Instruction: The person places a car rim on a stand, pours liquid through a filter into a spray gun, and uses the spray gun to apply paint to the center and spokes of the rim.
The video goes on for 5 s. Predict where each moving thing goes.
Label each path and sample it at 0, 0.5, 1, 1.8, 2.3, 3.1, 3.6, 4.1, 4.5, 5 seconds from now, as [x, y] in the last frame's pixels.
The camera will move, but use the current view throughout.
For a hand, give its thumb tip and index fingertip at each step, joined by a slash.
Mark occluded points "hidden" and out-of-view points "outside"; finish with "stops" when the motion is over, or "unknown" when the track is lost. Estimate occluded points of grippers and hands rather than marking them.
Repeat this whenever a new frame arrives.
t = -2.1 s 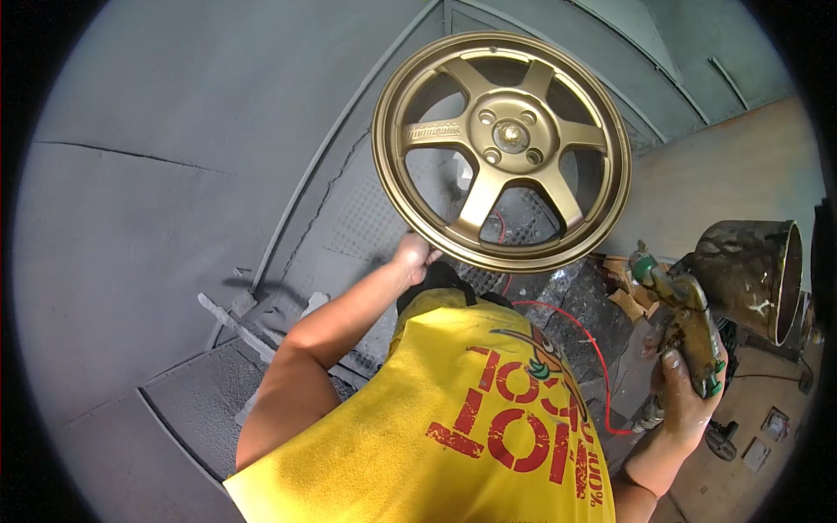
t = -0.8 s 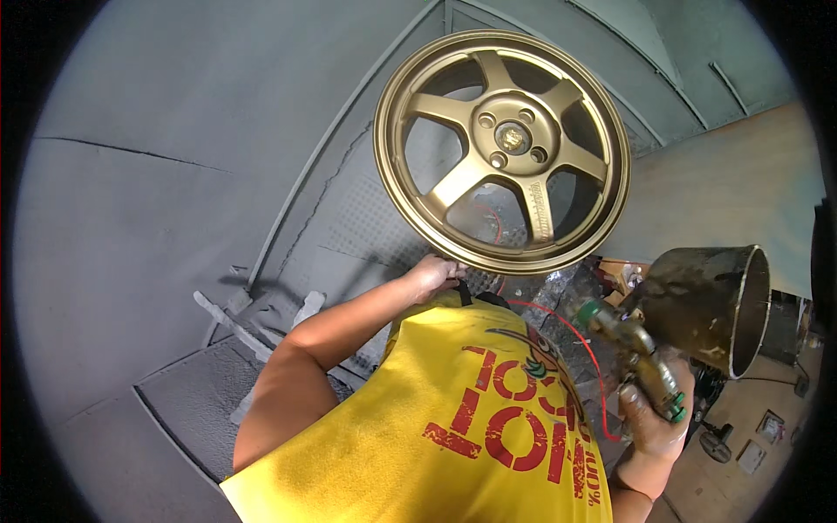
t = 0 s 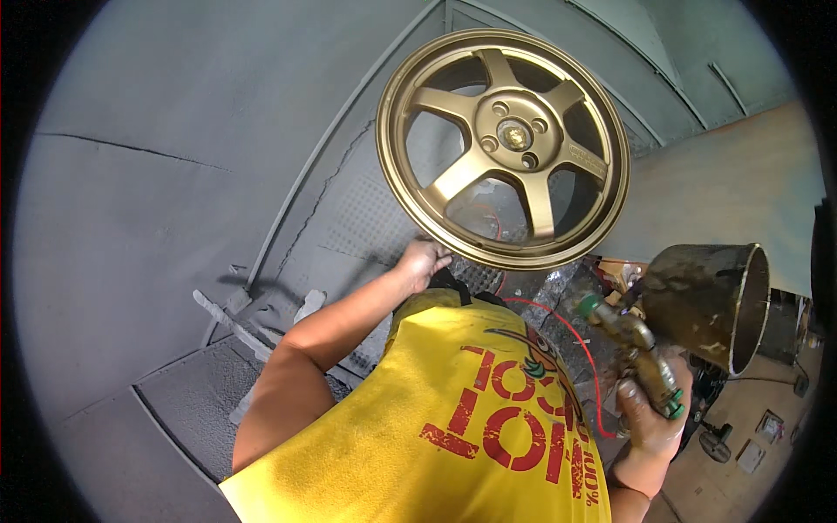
paint spray gun with metal cup: [651, 335] [641, 341] [683, 308] [673, 312] [693, 305] [692, 322] [712, 310] [704, 315] [675, 309] [657, 322]
left hand: [444, 246]/[451, 235] [444, 253]/[454, 244] [432, 242]/[442, 229] [423, 227]/[434, 223] [405, 198]/[417, 198] [454, 269]/[467, 266] [420, 225]/[432, 221] [464, 277]/[479, 266] [454, 267]/[467, 257] [440, 256]/[445, 237]
right hand: [616, 391]/[647, 351] [612, 401]/[636, 352] [643, 362]/[670, 319] [638, 368]/[663, 331] [656, 356]/[684, 307] [666, 377]/[684, 331] [685, 353]/[707, 317] [671, 361]/[694, 315] [645, 371]/[668, 323] [634, 364]/[648, 324]

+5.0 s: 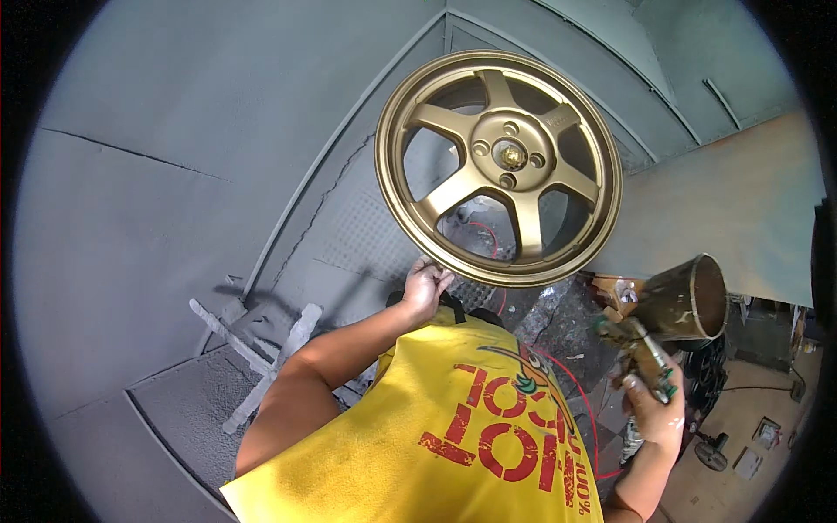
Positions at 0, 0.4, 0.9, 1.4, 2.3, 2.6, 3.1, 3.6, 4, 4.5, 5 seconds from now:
gold six-spoke car rim: [506, 158] [507, 162] [511, 161] [521, 158] [590, 209] [580, 198] [577, 176] [533, 155] [519, 153] stops
paint spray gun with metal cup: [647, 340] [640, 289] [695, 308] [713, 297] [702, 349] [693, 355] [669, 362] [679, 333] [629, 305] [673, 334] [647, 365]
left hand: [438, 274]/[443, 256] [451, 283]/[456, 267] [455, 259]/[466, 267] [391, 214]/[394, 217] [426, 262]/[433, 261] [414, 230]/[427, 236] [426, 240]/[437, 234] [444, 255]/[454, 247] [445, 277]/[452, 267] [436, 242]/[448, 237] [471, 270]/[476, 256]
right hand: [625, 380]/[639, 342] [613, 343]/[616, 307] [662, 344]/[679, 301] [682, 325]/[694, 294] [671, 381]/[692, 345] [671, 375]/[674, 353] [662, 394]/[654, 367] [663, 369]/[669, 345] [623, 357]/[616, 322] [651, 377]/[664, 346] [640, 403]/[632, 363]

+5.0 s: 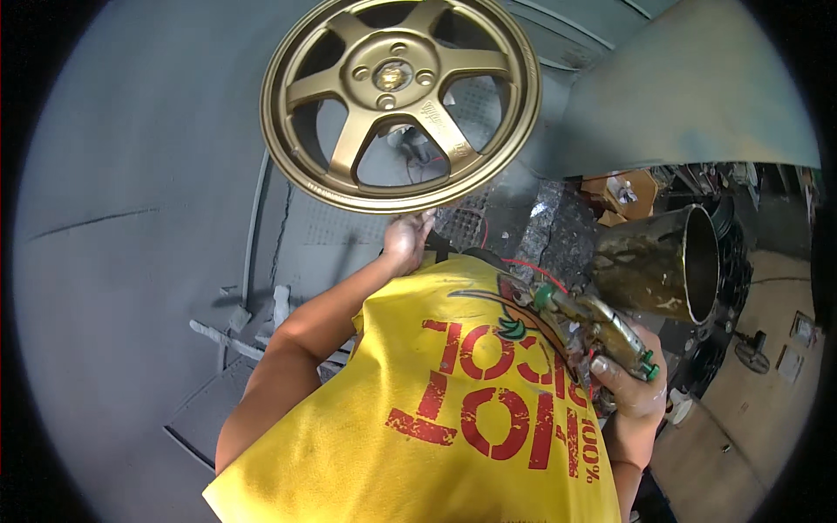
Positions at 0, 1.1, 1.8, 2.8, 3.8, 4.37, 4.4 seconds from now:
paint spray gun with metal cup: [609, 309] [621, 317] [660, 291] [647, 313] [579, 223] [583, 270] [581, 270]
left hand: [418, 219]/[422, 203] [377, 208]/[390, 201] [299, 115]/[317, 115] [298, 131]/[316, 129] [383, 256]/[382, 254] [435, 285]/[441, 300] [439, 284]/[444, 299]
right hand: [600, 363]/[591, 305] [605, 364]/[611, 322] [641, 328]/[642, 283] [626, 361]/[630, 314] [569, 302]/[544, 228] [559, 287]/[567, 266] [557, 288]/[566, 267]

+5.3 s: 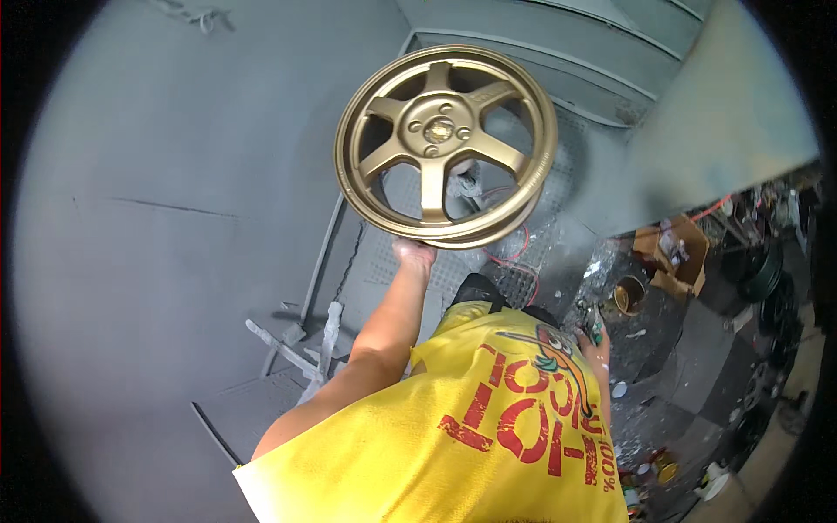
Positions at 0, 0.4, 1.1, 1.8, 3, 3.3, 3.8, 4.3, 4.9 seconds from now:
paint spray gun with metal cup: [604, 316] [612, 298] [599, 300] [582, 293] [564, 317] [605, 300] [654, 293] [575, 245] [436, 100]
left hand: [397, 226]/[413, 212] [402, 220]/[419, 205] [405, 212]/[424, 199] [472, 266]/[481, 271] [537, 304]/[539, 313] [567, 342]/[568, 339] [610, 363]/[597, 348] [577, 350]/[586, 342] [427, 278]/[435, 267]
right hand: [579, 332]/[589, 315] [590, 315]/[602, 303] [574, 315]/[584, 305] [561, 313]/[567, 299] [555, 342]/[556, 319] [583, 324]/[593, 300] [627, 320]/[628, 293] [554, 310]/[561, 256] [425, 140]/[443, 118]

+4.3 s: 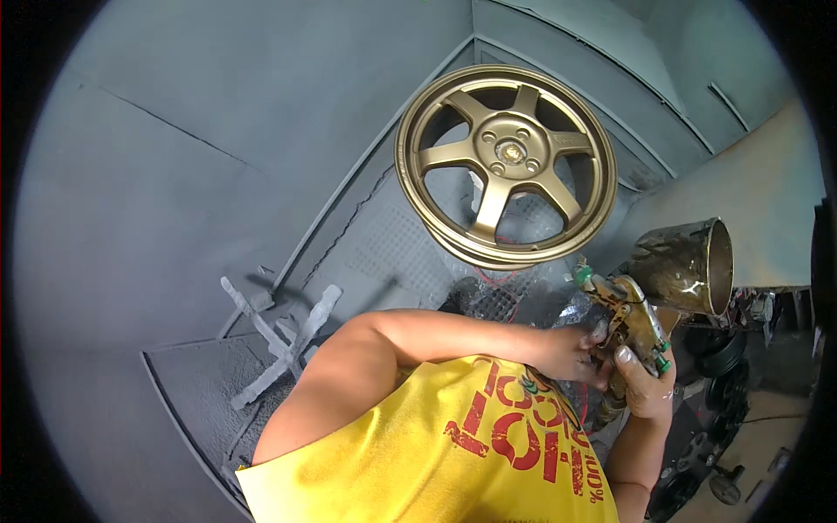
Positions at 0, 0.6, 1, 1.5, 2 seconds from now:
gold six-spoke car rim: [509, 158] [509, 158] [509, 158] [512, 154] [532, 157]
paint spray gun with metal cup: [641, 301] [575, 138] [556, 129] [586, 112] [596, 121]
left hand: [601, 384]/[606, 379] [437, 283]/[444, 274] [418, 190]/[425, 190] [424, 192]/[429, 196] [445, 220]/[450, 222]
right hand: [619, 349]/[620, 305] [565, 172]/[568, 154] [544, 159]/[551, 144] [566, 139]/[579, 126] [583, 149]/[583, 135]

